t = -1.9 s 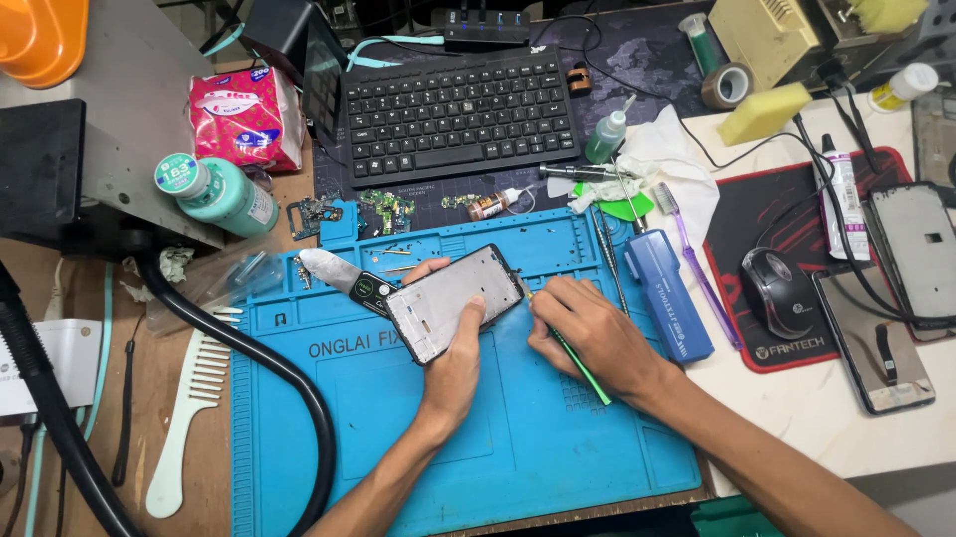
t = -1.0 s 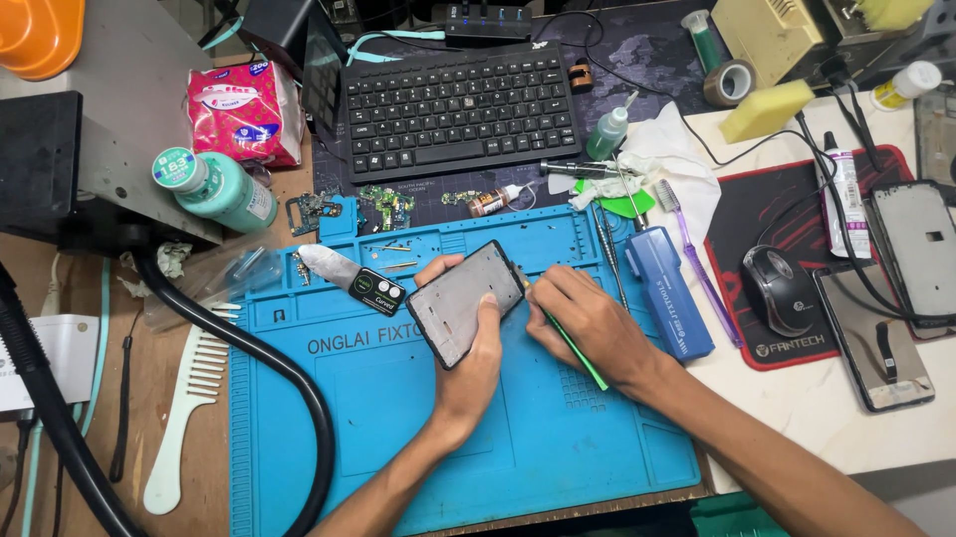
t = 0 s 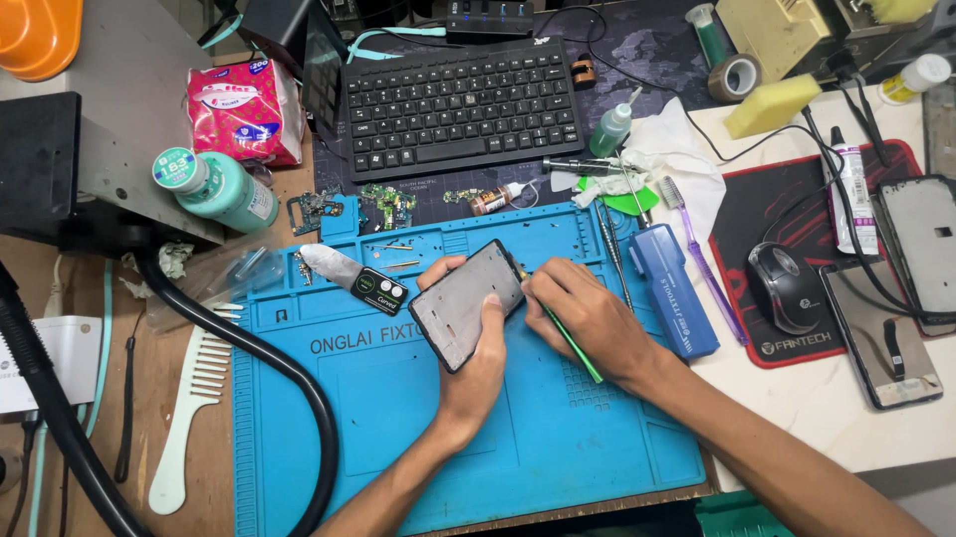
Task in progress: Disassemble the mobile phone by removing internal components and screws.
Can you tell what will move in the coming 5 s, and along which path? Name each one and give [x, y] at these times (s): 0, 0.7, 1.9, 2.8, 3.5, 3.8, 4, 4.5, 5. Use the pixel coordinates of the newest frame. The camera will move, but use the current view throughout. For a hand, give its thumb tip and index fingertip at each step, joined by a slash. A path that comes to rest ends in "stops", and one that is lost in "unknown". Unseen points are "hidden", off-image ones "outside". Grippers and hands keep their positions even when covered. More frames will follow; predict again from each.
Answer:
green-handled precision knife: [560, 327] [566, 325] [571, 332] [575, 341] [576, 345] [573, 349] [561, 332] [573, 346] [572, 350]
right hand: [530, 294]/[539, 311] [532, 290]/[539, 304] [531, 303]/[544, 315] [539, 306]/[545, 317] [542, 310]/[544, 314] [542, 311]/[544, 318] [529, 295]/[531, 305] [540, 307]/[542, 317] [540, 310]/[544, 321]

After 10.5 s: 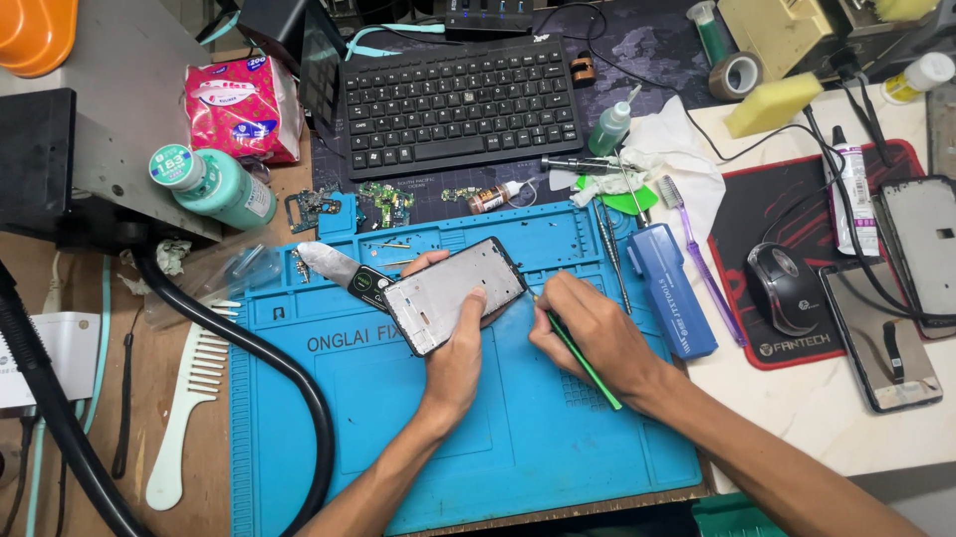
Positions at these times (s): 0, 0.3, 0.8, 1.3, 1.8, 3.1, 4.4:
green-handled precision knife: [572, 348] [573, 349] [572, 350] [567, 346] [567, 338] [559, 325] [567, 333]
right hand: [537, 307]/[543, 316] [538, 308]/[544, 317] [536, 308]/[544, 319] [533, 304]/[535, 314] [534, 297]/[533, 304] [527, 290]/[526, 296] [528, 293]/[534, 301]

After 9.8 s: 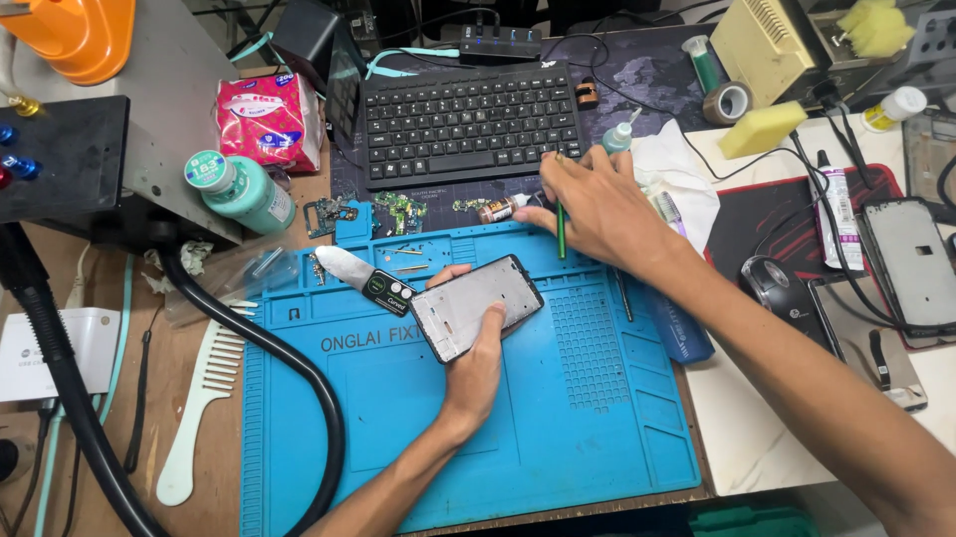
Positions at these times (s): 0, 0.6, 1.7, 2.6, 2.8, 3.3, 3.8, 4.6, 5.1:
green-handled precision knife: [560, 224] [591, 351] [572, 338] [606, 329] [596, 356] [588, 352] [589, 351] [590, 353] [588, 342]
left hand: [499, 305]/[470, 272] [502, 304]/[473, 272] [503, 303]/[475, 271] [478, 301]/[438, 262] [488, 307]/[448, 271] [492, 306]/[455, 274] [499, 307]/[462, 275] [495, 304]/[454, 272] [502, 308]/[466, 277]
right hand: [517, 214]/[557, 202] [556, 322]/[553, 311] [548, 305]/[550, 315] [578, 297]/[577, 287] [562, 318]/[564, 308] [556, 319]/[562, 315] [554, 317]/[564, 315] [554, 319]/[560, 314] [553, 308]/[560, 305]

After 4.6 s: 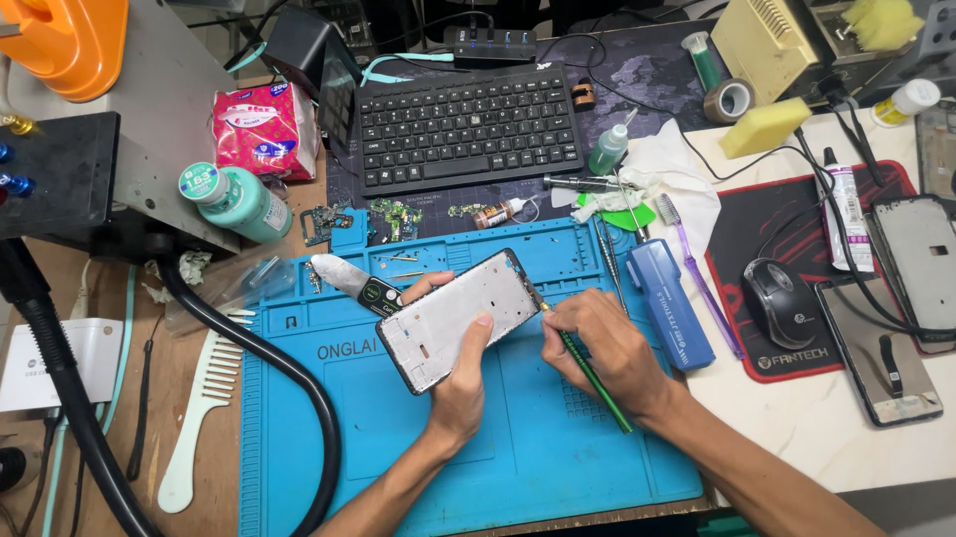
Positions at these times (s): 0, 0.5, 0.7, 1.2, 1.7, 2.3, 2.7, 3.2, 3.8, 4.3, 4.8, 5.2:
phone body with exposed silver midframe: [459, 321] [467, 326] [471, 330] [463, 324] [469, 325] [470, 324] [469, 324] [472, 326] [465, 325] [490, 328] [515, 353] [476, 316]
green-handled precision knife: [581, 362] [580, 351] [581, 353] [579, 362] [579, 345] [580, 351] [585, 360] [588, 360] [603, 329] [613, 298] [608, 301] [609, 312]
left hand: [482, 314]/[441, 282] [489, 318]/[453, 287] [493, 322]/[461, 289] [485, 315]/[450, 286] [491, 317]/[459, 284] [491, 317]/[459, 281] [487, 316]/[457, 282] [492, 318]/[459, 284] [488, 316]/[450, 284] [521, 326]/[484, 283] [486, 278]/[586, 301] [421, 253]/[502, 225]
right hand: [545, 328]/[550, 323] [544, 317]/[550, 314] [546, 316]/[555, 320] [545, 323]/[555, 329] [543, 313]/[548, 308] [546, 316]/[552, 317] [548, 320]/[557, 324] [551, 320]/[560, 325] [568, 295]/[547, 274] [558, 274]/[549, 282] [548, 273]/[542, 279] [583, 272]/[561, 254]

